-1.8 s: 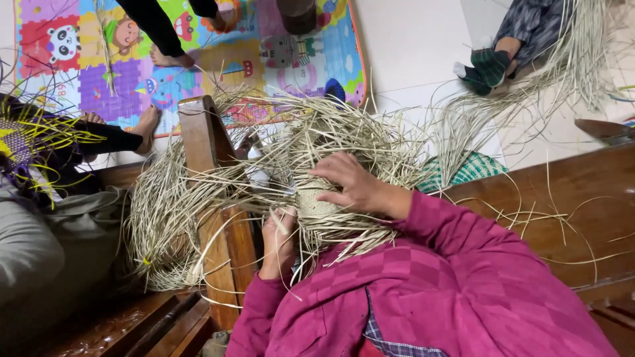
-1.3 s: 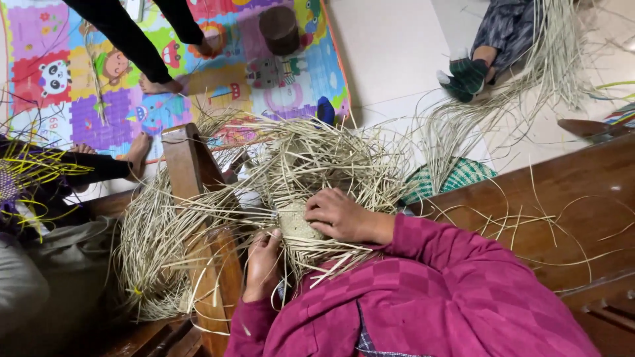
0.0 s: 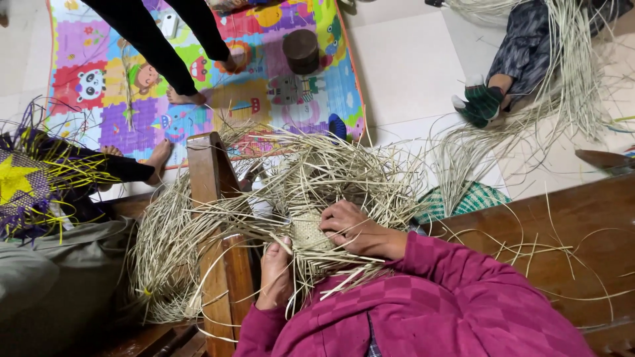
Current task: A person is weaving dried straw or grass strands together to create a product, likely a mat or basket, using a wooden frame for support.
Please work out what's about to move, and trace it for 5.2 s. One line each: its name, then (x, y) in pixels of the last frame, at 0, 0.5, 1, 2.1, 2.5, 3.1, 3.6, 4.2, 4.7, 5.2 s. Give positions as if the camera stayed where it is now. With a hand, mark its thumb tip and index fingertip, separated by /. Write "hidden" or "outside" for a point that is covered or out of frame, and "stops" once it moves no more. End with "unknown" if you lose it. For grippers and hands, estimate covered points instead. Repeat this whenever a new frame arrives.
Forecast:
partly woven straw basket: (317, 210) (319, 210) (317, 209) (317, 207) (321, 210) (332, 216) (327, 218) (322, 211) (319, 216) (319, 216)
right hand: (330, 238)/(321, 229) (328, 234)/(322, 229) (327, 233)/(322, 229) (327, 230)/(321, 227) (332, 236)/(322, 227) (235, 80)/(243, 65) (257, 160)/(212, 130) (341, 214)/(324, 198) (337, 240)/(327, 231) (312, 248)/(305, 242)

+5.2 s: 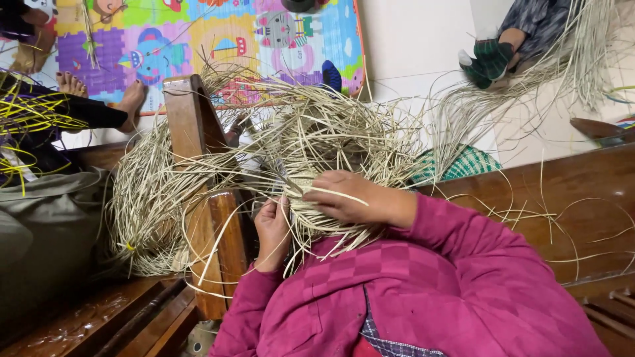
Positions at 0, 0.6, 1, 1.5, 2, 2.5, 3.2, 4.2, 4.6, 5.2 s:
right hand: (313, 207)/(304, 201) (287, 220)/(278, 198) (281, 210)/(280, 205) (306, 205)/(306, 201) (369, 180)/(364, 176) (426, 132)/(423, 131) (360, 149)/(353, 140) (286, 202)/(285, 195) (270, 192)/(282, 191) (279, 191)/(278, 185)

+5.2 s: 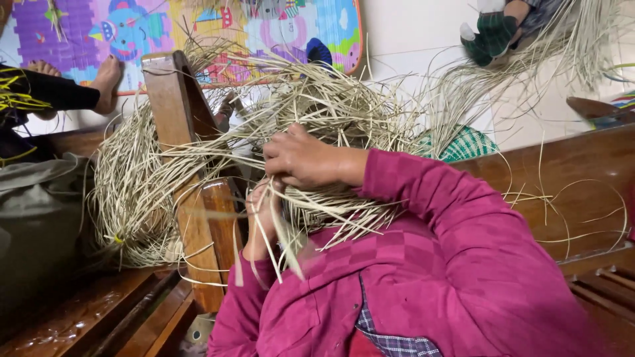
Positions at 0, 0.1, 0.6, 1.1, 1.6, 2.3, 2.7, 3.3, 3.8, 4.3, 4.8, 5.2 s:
left hand: (281, 178)/(284, 181) (278, 177)/(285, 179) (280, 176)/(283, 179) (279, 173)/(282, 178) (268, 182)/(272, 183) (279, 167)/(281, 171) (281, 162)/(284, 169) (284, 161)/(280, 165) (282, 165)/(285, 166) (283, 152)/(285, 155) (285, 158)/(283, 163) (284, 159)/(282, 164)
right hand: (277, 181)/(276, 175) (284, 179)/(286, 178) (275, 173)/(275, 172) (289, 179)/(287, 177) (268, 174)/(266, 168) (289, 177)/(285, 170) (292, 176)/(288, 170) (279, 167)/(281, 163) (295, 169)/(296, 170) (266, 147)/(267, 147) (301, 158)/(297, 153) (290, 169)/(280, 159)

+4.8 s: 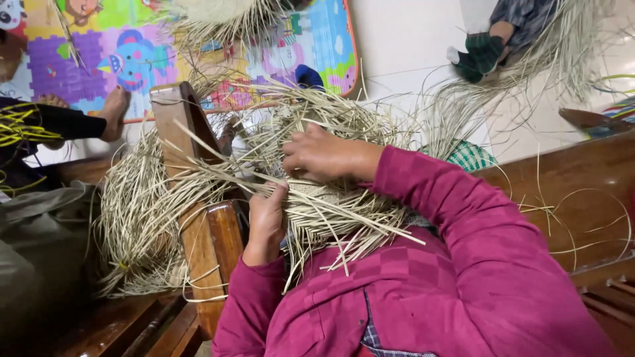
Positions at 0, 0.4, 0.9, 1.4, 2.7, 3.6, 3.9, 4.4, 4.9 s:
left hand: (288, 178)/(286, 183) (287, 180)/(285, 185) (288, 178)/(288, 184) (285, 182)/(287, 185) (287, 182)/(284, 188) (289, 181)/(284, 179) (294, 179)/(282, 180) (270, 183)/(284, 197) (283, 211)/(284, 210)
right hand: (303, 178)/(299, 173) (293, 189)/(284, 179) (302, 189)/(271, 169) (284, 185)/(286, 181) (308, 216)/(304, 212) (285, 183)/(283, 176) (286, 173)/(288, 172) (285, 262)/(281, 261) (286, 282)/(283, 280)

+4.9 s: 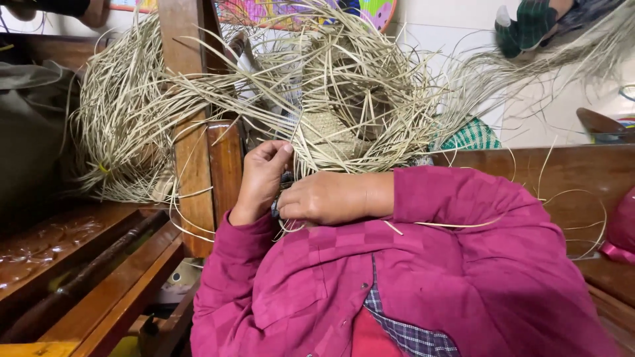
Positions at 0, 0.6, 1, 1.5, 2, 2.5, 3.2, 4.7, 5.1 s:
right hand: (288, 218)/(285, 216) (303, 154)/(310, 147) (353, 135)/(351, 139) (437, 101)/(428, 96) (332, 157)/(333, 152) (423, 136)/(420, 137) (321, 114)/(322, 106) (294, 144)/(280, 135) (294, 148)/(286, 140)

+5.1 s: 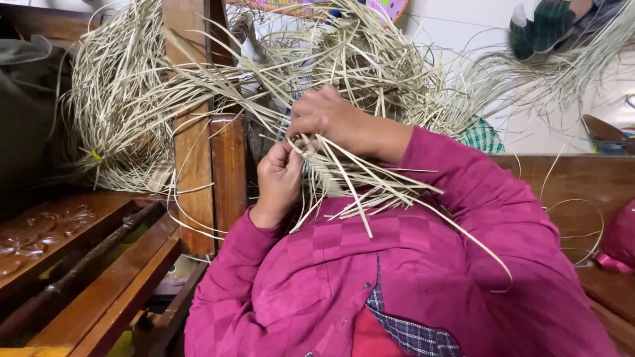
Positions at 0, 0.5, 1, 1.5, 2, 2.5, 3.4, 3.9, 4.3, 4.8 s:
left hand: (295, 147)/(302, 152) (294, 140)/(299, 140) (295, 138)/(298, 140) (294, 137)/(296, 144) (297, 144)/(297, 140) (299, 134)/(300, 143) (300, 131)/(298, 134) (300, 130)/(300, 134) (296, 126)/(298, 136) (305, 125)/(302, 127)
right hand: (301, 150)/(292, 140) (314, 148)/(307, 148) (293, 139)/(303, 133) (308, 149)/(323, 142) (300, 138)/(293, 132) (300, 124)/(297, 124) (302, 123)/(300, 124) (308, 131)/(302, 125) (303, 127)/(305, 127) (304, 124)/(305, 119)

